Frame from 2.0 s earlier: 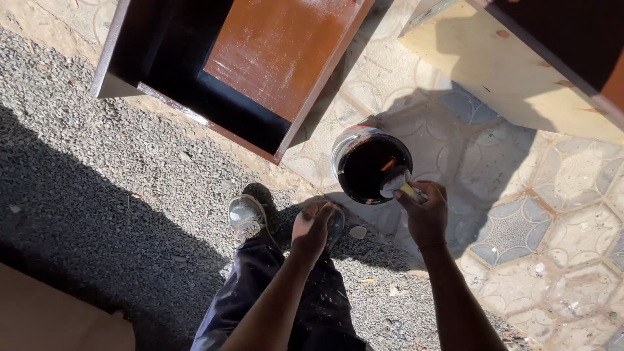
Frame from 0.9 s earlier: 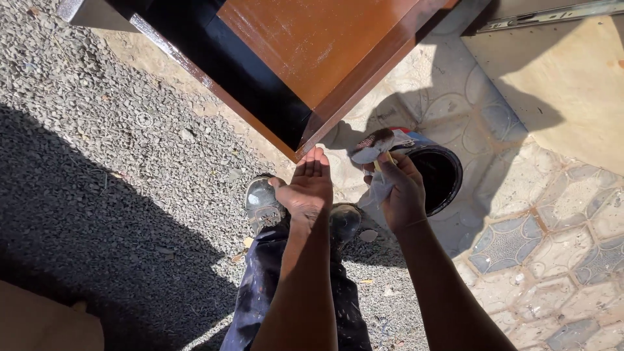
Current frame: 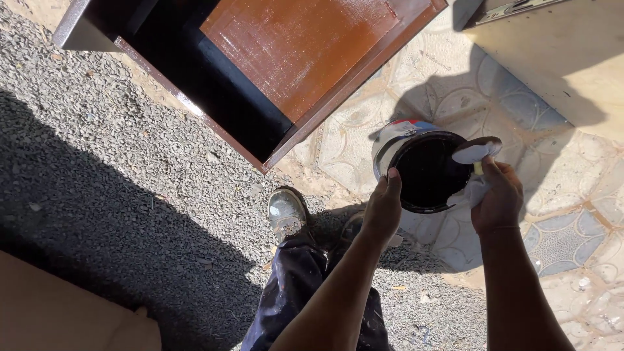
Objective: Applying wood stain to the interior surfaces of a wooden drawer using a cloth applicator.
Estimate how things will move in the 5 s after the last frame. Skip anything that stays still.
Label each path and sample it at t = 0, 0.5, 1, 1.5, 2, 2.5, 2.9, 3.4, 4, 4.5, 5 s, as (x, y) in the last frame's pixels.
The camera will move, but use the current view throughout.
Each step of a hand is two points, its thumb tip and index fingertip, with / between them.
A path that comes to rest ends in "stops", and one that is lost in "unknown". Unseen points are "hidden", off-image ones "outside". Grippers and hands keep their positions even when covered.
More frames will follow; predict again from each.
white cloth pad applicator: (476, 156) (479, 128) (424, 139) (405, 111) (410, 112) (415, 129) (414, 137) (408, 142) (410, 146) (422, 115) (517, 110)
open can of brown wood stain: (423, 167) (415, 115) (413, 116) (413, 116) (413, 116) (413, 116) (413, 116) (413, 116) (413, 116) (407, 120) (489, 104)
left hand: (392, 168)/(392, 173) (371, 116)/(379, 115) (338, 201)/(349, 180) (366, 184)/(367, 173) (360, 182)/(367, 173) (359, 194)/(368, 180) (361, 197)/(373, 182) (362, 176)/(379, 160) (355, 173)/(377, 155) (376, 151)/(381, 146) (436, 135)/(441, 119)
right hand: (487, 159)/(484, 163) (491, 128)/(477, 122) (431, 143)/(435, 128) (403, 112)/(408, 105) (406, 113)/(411, 103) (423, 119)/(418, 120) (406, 122)/(401, 127) (411, 129)/(407, 135) (424, 138)/(422, 146) (440, 106)/(427, 104) (571, 92)/(536, 89)

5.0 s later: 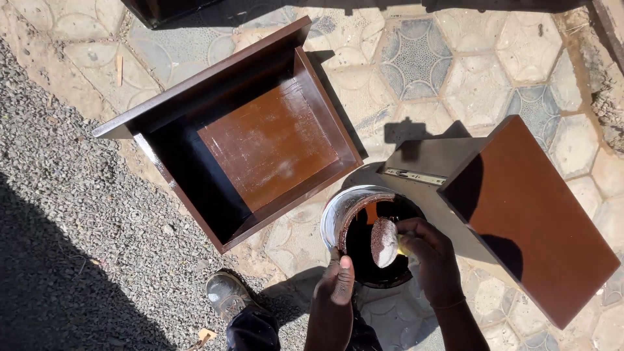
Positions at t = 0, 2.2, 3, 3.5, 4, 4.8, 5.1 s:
white cloth pad applicator: (386, 243) (388, 87) (385, 90) (392, 87) (386, 89) (372, 88) (379, 95)
open can of brown wood stain: (375, 236) (386, 96) stops
left hand: (345, 255)/(351, 242) (378, 120)/(366, 127) (379, 138)/(370, 144) (382, 137)/(373, 143) (375, 142)/(393, 149) (382, 130)/(377, 131) (377, 134)/(372, 137)
right hand: (406, 239)/(394, 234) (392, 79)/(387, 79) (385, 80)/(390, 83) (388, 76)/(389, 76) (388, 78)/(388, 84) (374, 84)/(378, 92) (386, 87)/(380, 89)

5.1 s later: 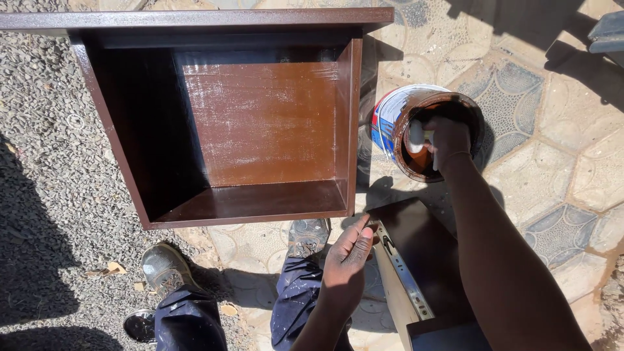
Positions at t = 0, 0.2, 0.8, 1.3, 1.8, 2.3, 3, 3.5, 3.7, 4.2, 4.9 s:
white cloth pad applicator: (417, 137) (429, 143) (421, 159) (383, 166) (206, 190) (179, 198) (184, 181) (184, 182) (177, 194) (185, 188) (185, 176)
left hand: (370, 233)/(368, 215) (367, 234)/(367, 217) (340, 238)/(352, 231) (252, 273)/(267, 260) (169, 254)/(188, 245) (88, 237)/(110, 227) (89, 225)/(107, 216) (82, 219)/(102, 209) (78, 221)/(93, 210) (76, 215)/(90, 207) (55, 221)/(72, 214)
right hand: (431, 132)/(423, 130) (441, 135)/(441, 137) (423, 139)/(428, 138) (391, 155)/(371, 154) (214, 182)/(208, 186) (194, 195)/(188, 198) (192, 182)/(195, 185) (196, 190)/(195, 187) (205, 194)/(195, 189) (198, 183)/(199, 191) (198, 171)/(190, 168)

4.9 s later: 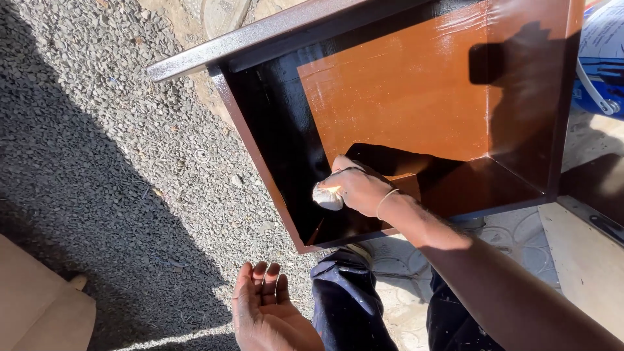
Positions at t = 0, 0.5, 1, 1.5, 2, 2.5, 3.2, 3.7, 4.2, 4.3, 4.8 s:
white cloth pad applicator: (328, 196) (314, 204) (316, 207) (317, 298) (307, 199) (312, 242) (262, 264) (224, 144) (182, 143) (178, 157) (205, 175)
left hand: (242, 281)/(248, 266) (243, 282)/(250, 270) (235, 280)/(245, 268) (222, 278)/(225, 262) (238, 270)/(241, 254) (225, 276)/(232, 262) (227, 321)/(228, 303) (224, 349)/(227, 328) (240, 343)/(244, 326) (239, 341)/(244, 323) outside/(233, 339)
right hand: (340, 187)/(329, 185) (323, 192)/(322, 192) (335, 195)/(341, 197) (310, 286)/(319, 288) (319, 203)/(314, 194) (325, 227)/(321, 227) (278, 262)/(275, 262) (282, 273)/(285, 266) (196, 153)/(186, 142) (180, 163)/(190, 155) (196, 182)/(206, 171)

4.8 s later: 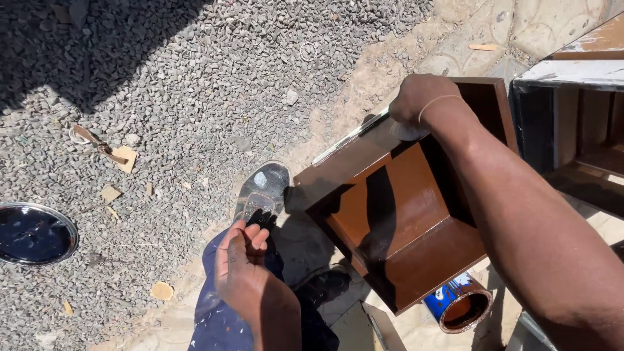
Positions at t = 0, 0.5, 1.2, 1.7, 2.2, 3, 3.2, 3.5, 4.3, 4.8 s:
white cloth pad applicator: (406, 130) (398, 149) (386, 178) (382, 186) (354, 238) (351, 223) (343, 231) (323, 234) (324, 242) (408, 328)
left hand: (237, 235)/(242, 223) (227, 232)/(234, 221) (252, 219)/(259, 206) (282, 220)/(285, 209) (291, 224)/(295, 212) (312, 223)/(317, 214) (310, 223)/(314, 211) (315, 220)/(316, 206) (358, 243)/(359, 230) (365, 256)/(369, 249)
right hand: (394, 121)/(400, 126) (422, 115)/(421, 117) (397, 173)/(387, 173) (395, 178)/(389, 183) (352, 235)/(356, 232) (346, 218)/(352, 216) (346, 225)/(344, 205) (320, 249)/(329, 229) (323, 258)/(330, 242) (406, 327)/(408, 327)

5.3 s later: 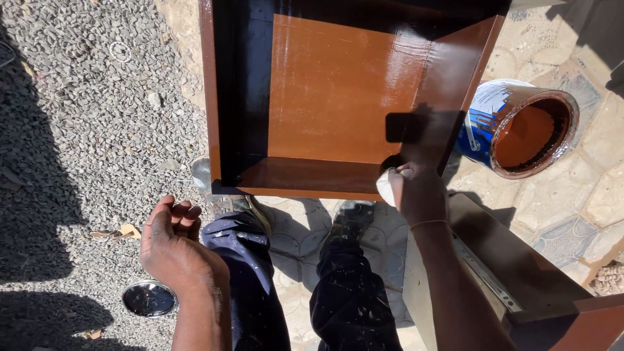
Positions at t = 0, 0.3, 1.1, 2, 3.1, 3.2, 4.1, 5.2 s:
white cloth pad applicator: (389, 186) (307, 181) (425, 193) (194, 220) (506, 131) (505, 124) (517, 146) (417, 165)
left hand: (167, 212)/(170, 197) (148, 214)/(152, 204) (201, 210)/(206, 199) (106, 213)/(111, 202) (500, 239)/(482, 220) (519, 236)/(498, 221) (478, 224)/(470, 212) (410, 229)/(392, 222)
right hand: (387, 178)/(390, 178) (301, 174)/(309, 168) (418, 196)/(427, 190) (207, 217)/(202, 223) (507, 131)/(515, 122) (503, 126)/(506, 120) (530, 143)/(530, 142) (433, 151)/(411, 146)

